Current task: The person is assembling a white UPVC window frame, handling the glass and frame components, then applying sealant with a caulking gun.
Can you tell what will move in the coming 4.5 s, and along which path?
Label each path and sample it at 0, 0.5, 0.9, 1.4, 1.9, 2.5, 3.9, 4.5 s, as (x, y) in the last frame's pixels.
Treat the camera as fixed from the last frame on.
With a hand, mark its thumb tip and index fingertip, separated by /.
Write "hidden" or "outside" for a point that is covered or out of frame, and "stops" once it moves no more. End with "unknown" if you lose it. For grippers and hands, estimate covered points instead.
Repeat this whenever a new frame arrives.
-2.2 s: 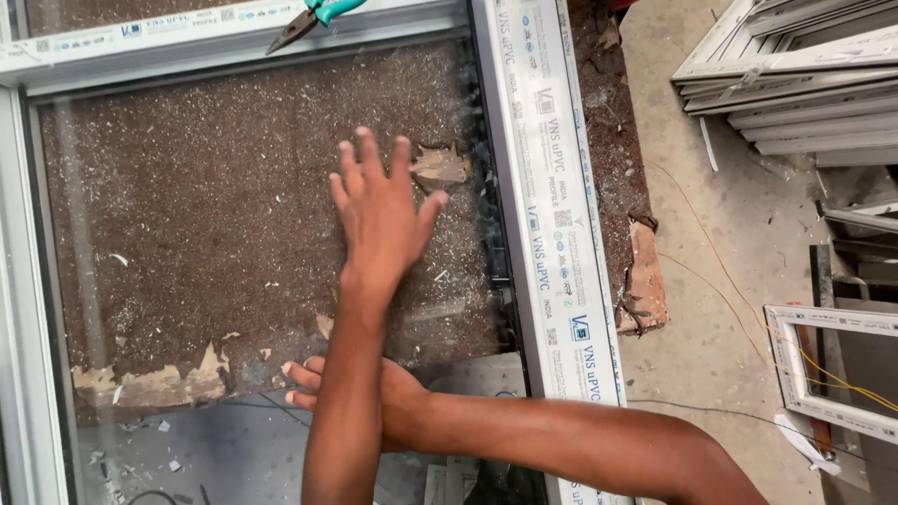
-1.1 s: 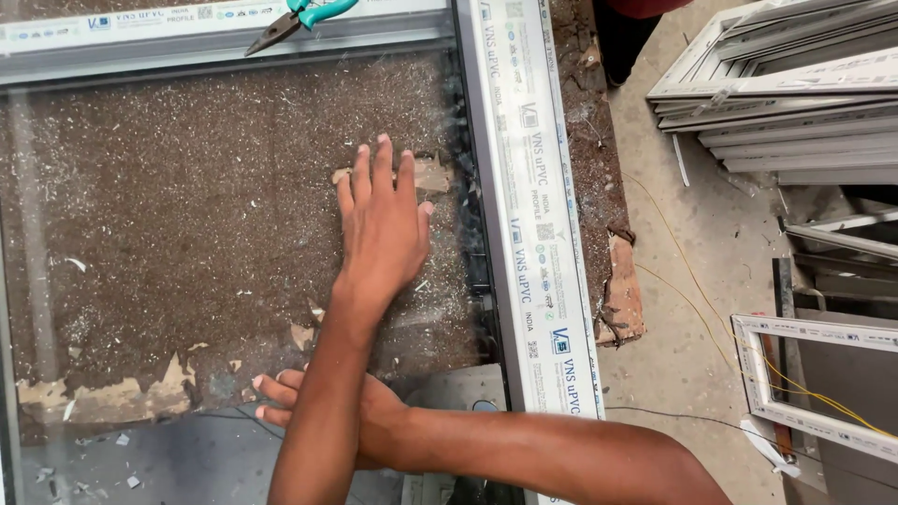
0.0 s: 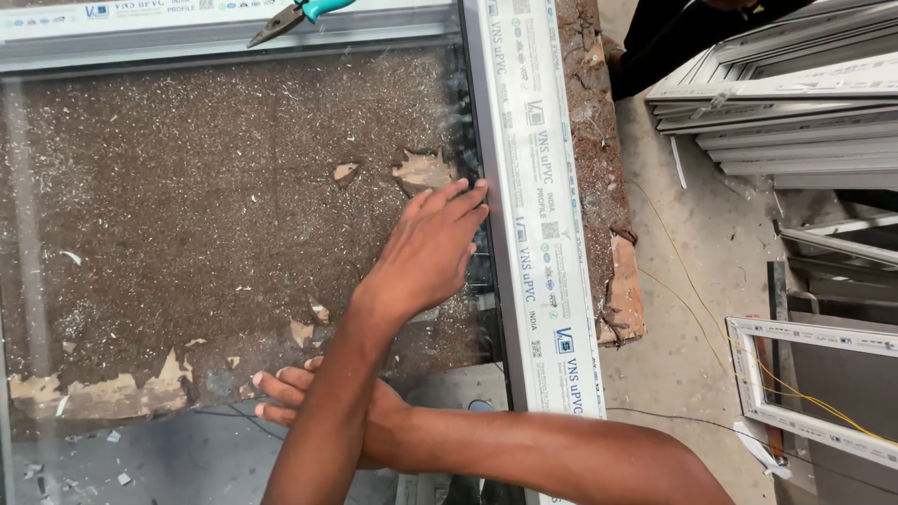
left hand: (465, 246)/(482, 210) (485, 252)/(487, 247) (474, 219)/(474, 197) (480, 224)/(481, 168) (486, 231)/(481, 178) (417, 124)/(379, 62) outside outside
right hand: (306, 442)/(263, 406) (306, 443)/(265, 408) (302, 443)/(258, 407) (294, 424)/(255, 406) (294, 424)/(255, 406) (301, 449)/(266, 413) (284, 483)/(251, 420) (285, 476)/(257, 413)

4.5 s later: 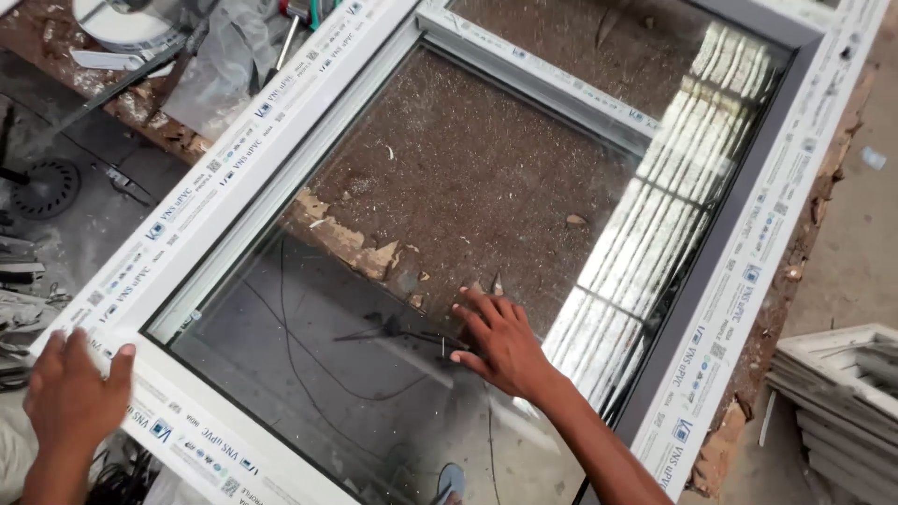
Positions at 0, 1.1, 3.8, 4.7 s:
white uPVC frame with glass panes: (484, 203) (484, 203) (516, 192) (517, 205)
left hand: (135, 351)/(79, 327) outside unknown
right hand: (452, 360)/(459, 311) outside outside outside

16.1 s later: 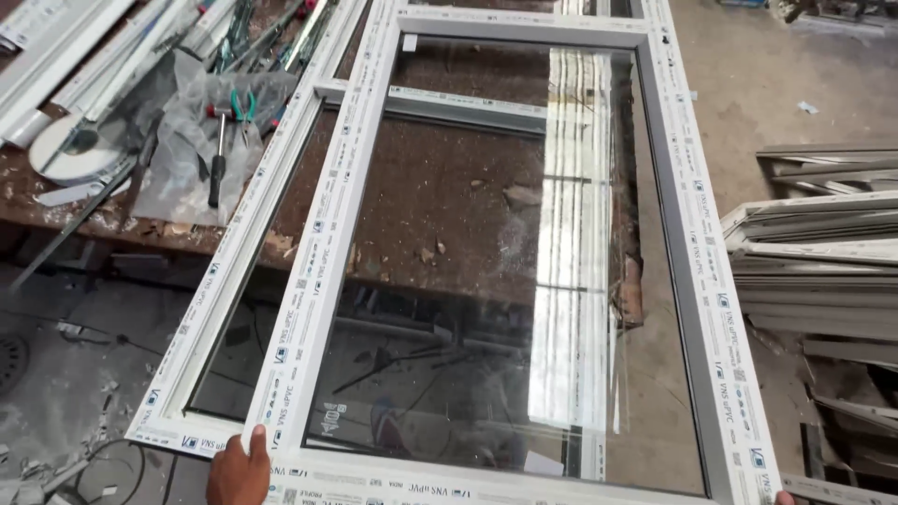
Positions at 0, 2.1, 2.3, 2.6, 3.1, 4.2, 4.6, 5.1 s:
white uPVC frame with glass panes: (508, 203) (495, 238) (497, 236) (502, 234) (515, 248) (451, 225) stops

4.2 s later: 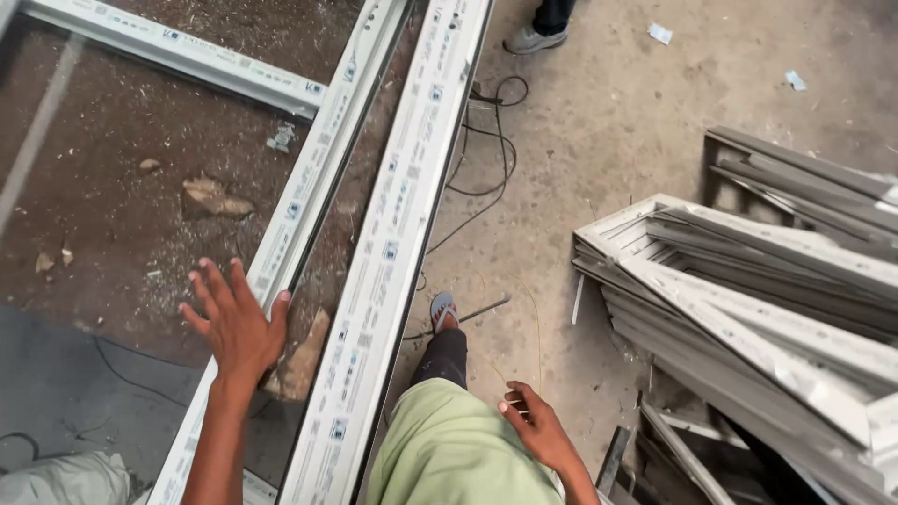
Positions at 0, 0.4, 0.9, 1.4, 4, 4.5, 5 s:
white uPVC frame with glass panes: (196, 196) (196, 196) (196, 196) (196, 196) outside outside outside
left hand: (284, 295)/(231, 265) (348, 81)/(296, 61) (343, 54)/(297, 54) (347, 88)/(300, 65) unknown
right hand: (503, 406)/(508, 389) (546, 172)/(547, 165) outside outside (445, 161)/(410, 121) (441, 176)/(402, 125) (446, 171)/(404, 125)

